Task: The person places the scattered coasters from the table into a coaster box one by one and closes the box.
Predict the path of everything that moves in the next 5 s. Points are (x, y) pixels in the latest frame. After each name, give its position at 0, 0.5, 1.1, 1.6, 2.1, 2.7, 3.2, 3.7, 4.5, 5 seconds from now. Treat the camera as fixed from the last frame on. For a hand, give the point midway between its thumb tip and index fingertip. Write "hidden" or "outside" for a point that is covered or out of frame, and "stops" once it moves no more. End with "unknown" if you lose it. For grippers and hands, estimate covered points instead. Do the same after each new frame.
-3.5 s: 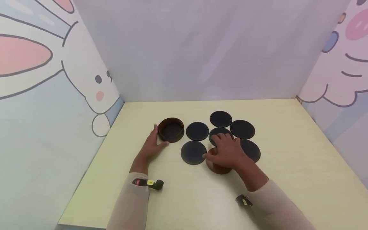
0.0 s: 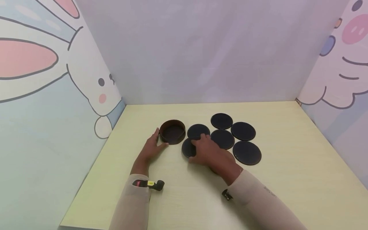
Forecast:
round black coaster: (194, 148) (194, 133) (182, 128) (176, 127) (171, 130) (173, 134) stops
right hand: (190, 152) (192, 136) (180, 130) (173, 129) (169, 131) (172, 127) (189, 120) (194, 129) (194, 134) (195, 137)

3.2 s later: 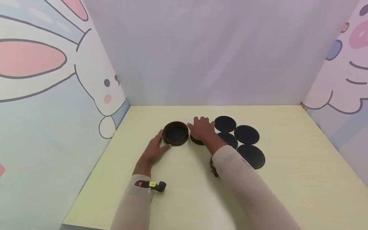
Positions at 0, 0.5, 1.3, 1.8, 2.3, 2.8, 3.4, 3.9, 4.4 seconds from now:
round black coaster: (201, 136) (201, 136) (201, 136) (201, 136) (201, 136) (201, 136) (201, 135) (202, 129) (201, 124)
right hand: (192, 122) (197, 131) (197, 136) (197, 138) (198, 139) (197, 138) (197, 137) (198, 131) (198, 125)

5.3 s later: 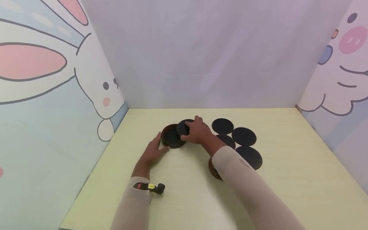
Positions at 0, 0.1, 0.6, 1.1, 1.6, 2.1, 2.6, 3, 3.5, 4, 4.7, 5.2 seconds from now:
round black coaster: (187, 128) (186, 129) (179, 131) (174, 133) (173, 133) (174, 137) stops
right hand: (184, 130) (182, 130) (175, 133) (172, 135) (171, 136) (173, 133) (185, 127) (198, 122) (213, 123) (219, 125) stops

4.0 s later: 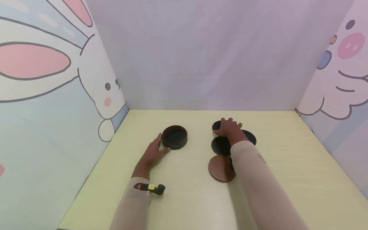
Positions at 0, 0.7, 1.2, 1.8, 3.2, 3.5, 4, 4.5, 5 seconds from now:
round black coaster: (223, 128) (222, 128) (222, 128) (221, 126) (207, 124) (198, 125) (186, 128) (178, 131) (174, 135)
right hand: (219, 126) (219, 129) (219, 128) (218, 127) (204, 124) (196, 126) (183, 130) (175, 133) (170, 135)

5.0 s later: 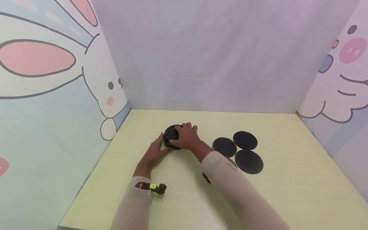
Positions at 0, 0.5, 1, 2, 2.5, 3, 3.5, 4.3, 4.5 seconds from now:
right hand: (172, 135) (179, 128) (197, 126) (215, 142) stops

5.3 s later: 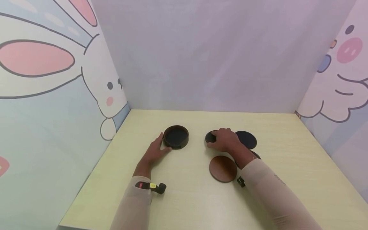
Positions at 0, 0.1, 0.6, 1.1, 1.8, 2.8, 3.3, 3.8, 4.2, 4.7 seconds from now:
round black coaster: (217, 139) (216, 139) (211, 136) (205, 135) (190, 135) (177, 133) (176, 134) stops
right hand: (212, 140) (211, 139) (206, 137) (200, 136) (185, 137) (172, 135) (171, 135) (169, 134) (175, 133) (187, 136)

